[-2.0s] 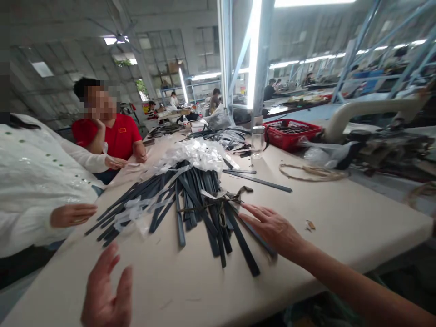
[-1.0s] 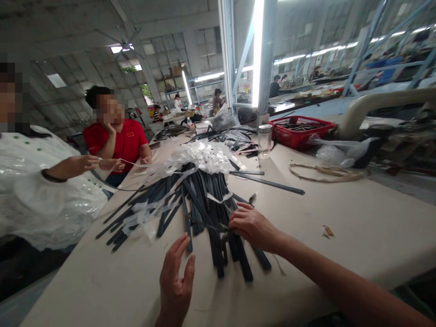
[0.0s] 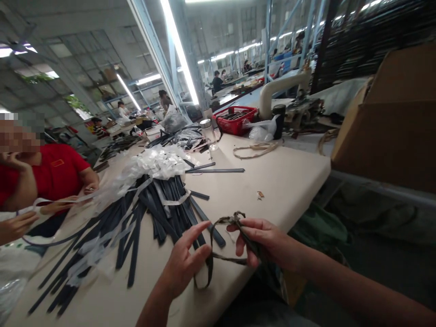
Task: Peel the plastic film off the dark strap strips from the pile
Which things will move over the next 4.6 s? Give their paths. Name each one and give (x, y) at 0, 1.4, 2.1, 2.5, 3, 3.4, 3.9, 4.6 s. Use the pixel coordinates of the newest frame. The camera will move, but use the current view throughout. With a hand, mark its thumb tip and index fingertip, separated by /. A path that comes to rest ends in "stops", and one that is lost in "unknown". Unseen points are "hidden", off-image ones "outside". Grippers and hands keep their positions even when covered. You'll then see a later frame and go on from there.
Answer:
olive green fabric ribbon: (230, 233) (233, 221) (241, 231) (253, 224) (255, 232) (237, 212) (234, 226) (222, 223)
left hand: (210, 244)/(210, 224) (223, 205)/(230, 211) (235, 214)/(242, 218) (242, 232)/(251, 252) (232, 244)/(239, 267) (203, 214)/(213, 228) (212, 205)/(222, 218) (159, 218)/(159, 228)
right hand: (240, 228)/(228, 231) (252, 221)/(243, 226) (242, 208)/(240, 216) (257, 195)/(257, 202) (298, 162)/(296, 171) (312, 163)/(310, 170) (267, 210)/(258, 213) (297, 223)/(305, 239)

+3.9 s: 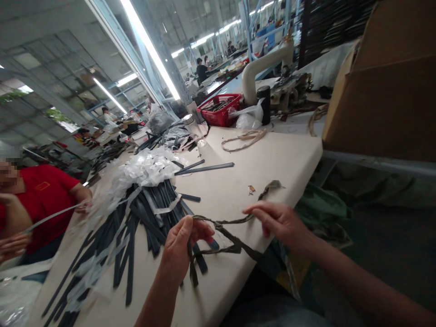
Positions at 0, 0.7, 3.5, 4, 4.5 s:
olive green fabric ribbon: (225, 229) (215, 225) (232, 140) stops
left hand: (191, 216)/(205, 227) (130, 244)/(134, 252) unknown
right hand: (254, 209)/(246, 212) (288, 216)/(299, 232) (256, 153)/(250, 148) (274, 167)/(269, 167) (274, 165)/(269, 166)

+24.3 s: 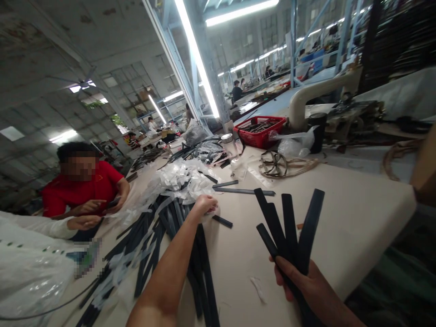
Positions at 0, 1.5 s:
bunch of dark strap strips: (292, 243) (297, 297)
piece of clear plastic film: (212, 209) (222, 257)
left hand: (218, 197)/(217, 200) (233, 261)/(234, 263)
right hand: (273, 253)/(270, 267) outside

